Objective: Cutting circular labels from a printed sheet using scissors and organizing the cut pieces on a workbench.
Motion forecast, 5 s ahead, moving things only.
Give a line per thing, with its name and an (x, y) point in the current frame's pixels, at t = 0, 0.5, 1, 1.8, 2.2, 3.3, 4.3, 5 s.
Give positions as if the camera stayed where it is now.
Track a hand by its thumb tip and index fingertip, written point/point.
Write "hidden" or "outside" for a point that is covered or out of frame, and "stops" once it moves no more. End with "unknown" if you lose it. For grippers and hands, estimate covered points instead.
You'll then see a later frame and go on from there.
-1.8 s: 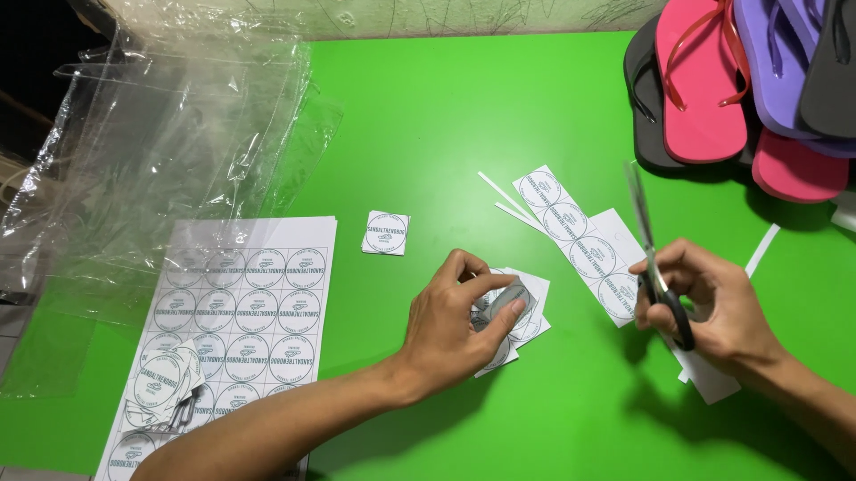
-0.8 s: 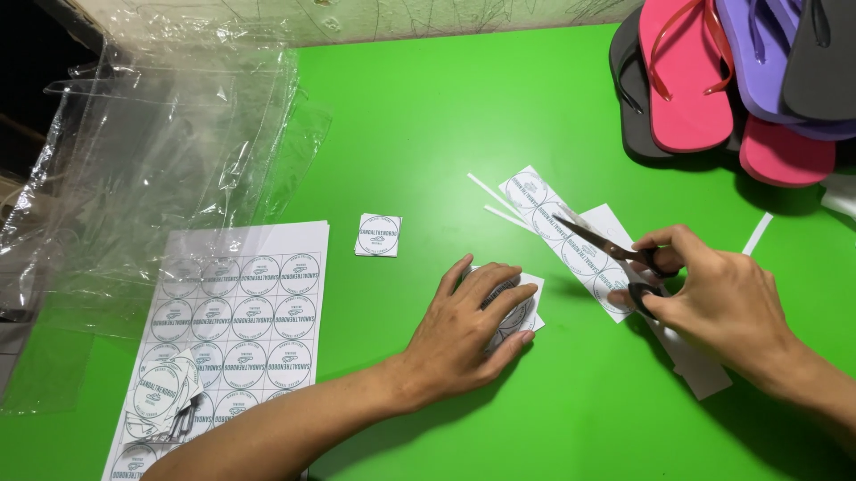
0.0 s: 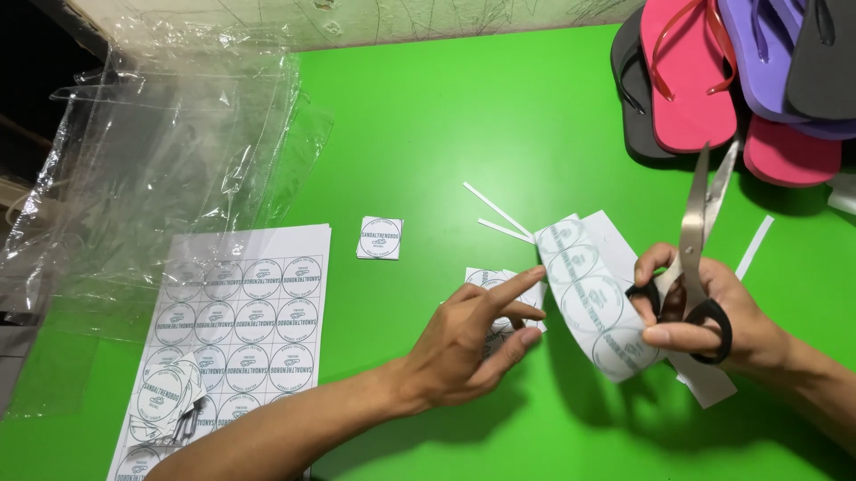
black-handled scissors: (690, 261) (627, 296) (626, 297) (607, 319) (598, 333) (592, 355) stops
strip of printed round labels: (593, 297) (532, 295) (490, 331) (508, 339) (501, 334) (512, 354) stops
thin white paper offcut: (500, 212) (491, 257) stops
thin white paper offcut: (508, 232) (578, 271) stops
left hand: (536, 335)/(536, 272) (510, 301)/(511, 245) (518, 303)/(492, 236) (534, 329)/(535, 294) (530, 316)/(536, 319) (545, 336)/(546, 350) stops
right hand: (645, 336)/(639, 290) (600, 372)/(594, 327) (642, 340)/(606, 303) (599, 367)/(604, 326) (599, 385)/(600, 342) (609, 411)/(596, 363) stops

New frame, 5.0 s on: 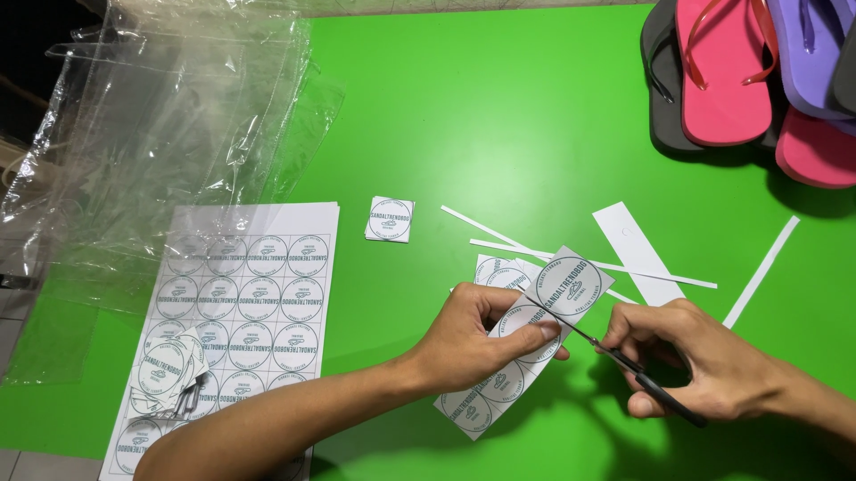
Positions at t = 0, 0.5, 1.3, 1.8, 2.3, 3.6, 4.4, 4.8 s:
left hand: (557, 329)/(563, 340) (557, 329)/(562, 338) (556, 329)/(560, 336) (542, 314)/(553, 319) (551, 327)/(561, 335) stops

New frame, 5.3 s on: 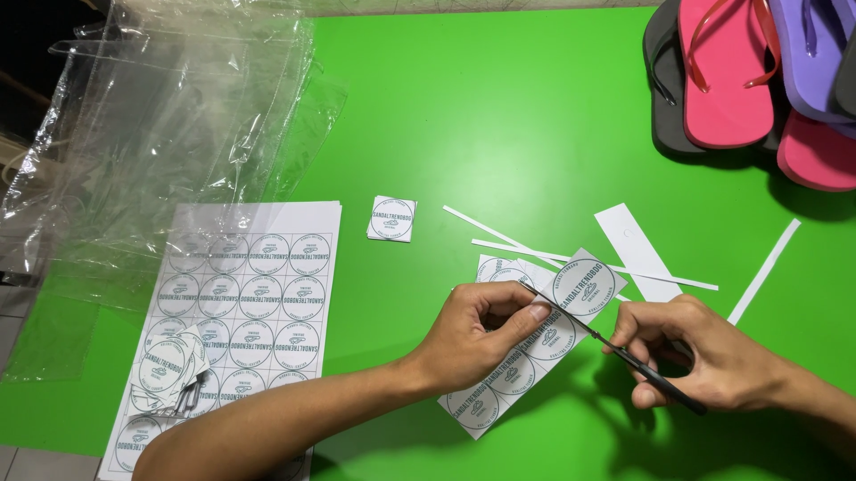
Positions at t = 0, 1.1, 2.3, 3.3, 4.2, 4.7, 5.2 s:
black-handled scissors: (610, 346) (610, 344) (641, 301) (606, 344) stops
strip of printed round labels: (531, 345) (520, 358) (538, 373) (538, 315) stops
left hand: (547, 313)/(555, 320) (546, 310)/(545, 328) (569, 353)/(570, 349) (546, 315)/(550, 325) stops
right hand: (625, 403)/(623, 366) (623, 403)/(624, 365) (610, 344)/(623, 306) (623, 405)/(612, 357) (620, 405)/(614, 359) stops

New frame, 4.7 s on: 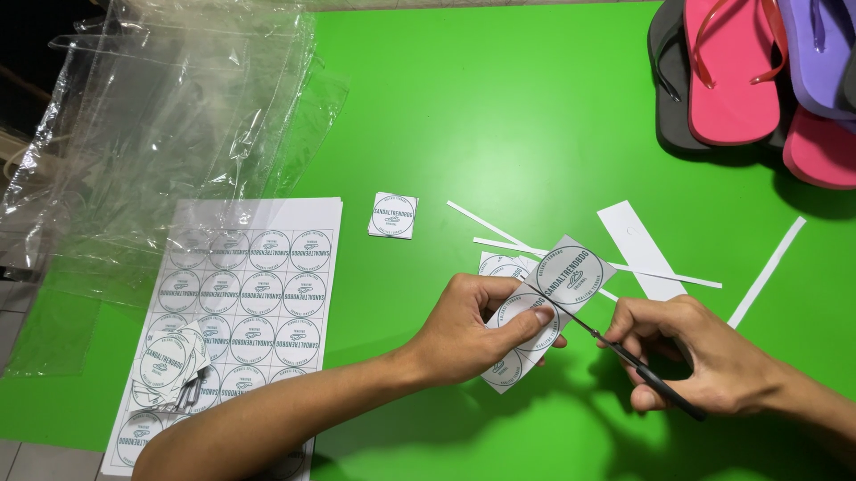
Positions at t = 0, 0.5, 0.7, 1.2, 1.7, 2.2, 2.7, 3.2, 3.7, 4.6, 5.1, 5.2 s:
strip of printed round labels: (542, 314) (541, 316) (540, 317) (540, 317) (539, 315) (536, 307) (547, 337) (549, 346) (551, 339) (550, 339) (539, 349) (537, 352)
left hand: (550, 314)/(559, 322) (551, 314)/(558, 324) (550, 314)/(558, 322) (551, 313)/(557, 321) (549, 312)/(555, 321) (537, 298)/(541, 312) (553, 321)/(557, 334) (559, 333)/(572, 334) (552, 317)/(562, 326) (552, 314)/(551, 332) stops

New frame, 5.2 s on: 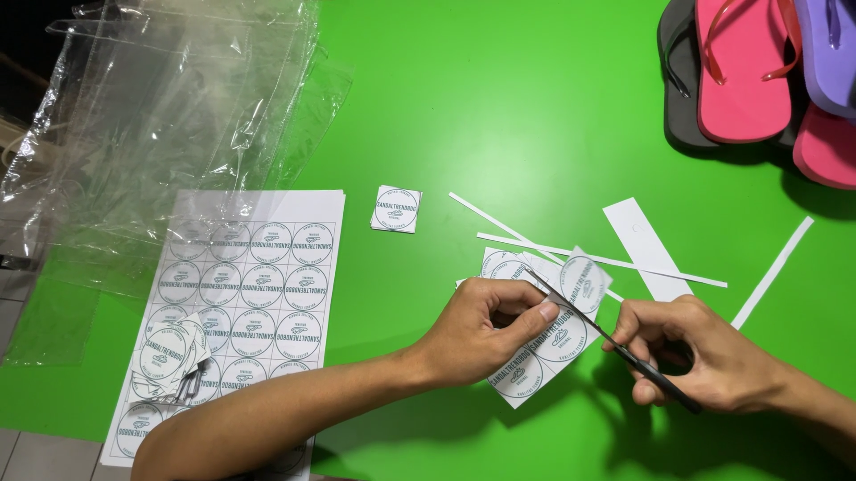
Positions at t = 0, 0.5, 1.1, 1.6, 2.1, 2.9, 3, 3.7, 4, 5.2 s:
black-handled scissors: (613, 342) (628, 305) (636, 305) (617, 341) (615, 341) stops
strip of printed round labels: (540, 349) (551, 362) (531, 251) (561, 287) stops
left hand: (556, 310)/(554, 330) (573, 330)/(573, 339) (536, 270)/(547, 261) (559, 305)/(569, 306) (558, 304)/(569, 307) (559, 306)/(567, 311) (559, 306)/(567, 308) (556, 305)/(572, 303) stops
right hand: (622, 398)/(628, 363) (600, 357)/(617, 320) (651, 356)/(613, 301) (628, 392)/(609, 344) (625, 391)/(609, 346) (623, 391)/(607, 347) (622, 390)/(608, 346) (626, 391)/(614, 353) (622, 392)/(619, 356) (618, 390)/(620, 357)

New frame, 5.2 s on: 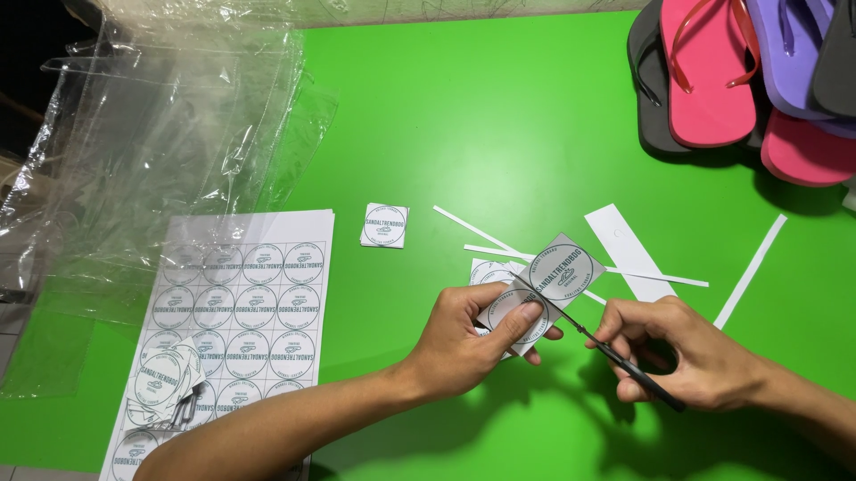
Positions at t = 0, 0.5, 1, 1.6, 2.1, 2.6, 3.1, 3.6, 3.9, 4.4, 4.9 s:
black-handled scissors: (598, 342) (597, 340) (597, 340) (596, 339) (596, 338) (595, 338) (596, 338) (640, 261) (693, 193) (633, 186) (595, 156)
strip of printed round labels: (538, 294) (536, 293) (538, 294) (538, 294) (535, 294) (534, 295) (524, 317) (519, 305) (509, 280) (504, 286) (525, 277)
left hand: (541, 311)/(557, 304) (540, 309)/(556, 305) (522, 293)/(531, 305) (521, 293)/(530, 306) (521, 293)/(530, 306) (520, 292)/(529, 305) (521, 292)/(527, 307) (517, 289)/(524, 300) (499, 262)/(506, 272) (510, 324)/(514, 318) (521, 337)/(529, 302)
right hand: (608, 393)/(609, 360) (608, 395)/(609, 360) (607, 395)/(608, 358) (609, 395)/(612, 360) (610, 396)/(610, 359) (609, 394)/(613, 359) (608, 394)/(612, 359) (642, 307)/(637, 262) (705, 233)/(711, 180) (643, 211)/(653, 173) (617, 174)/(611, 156)

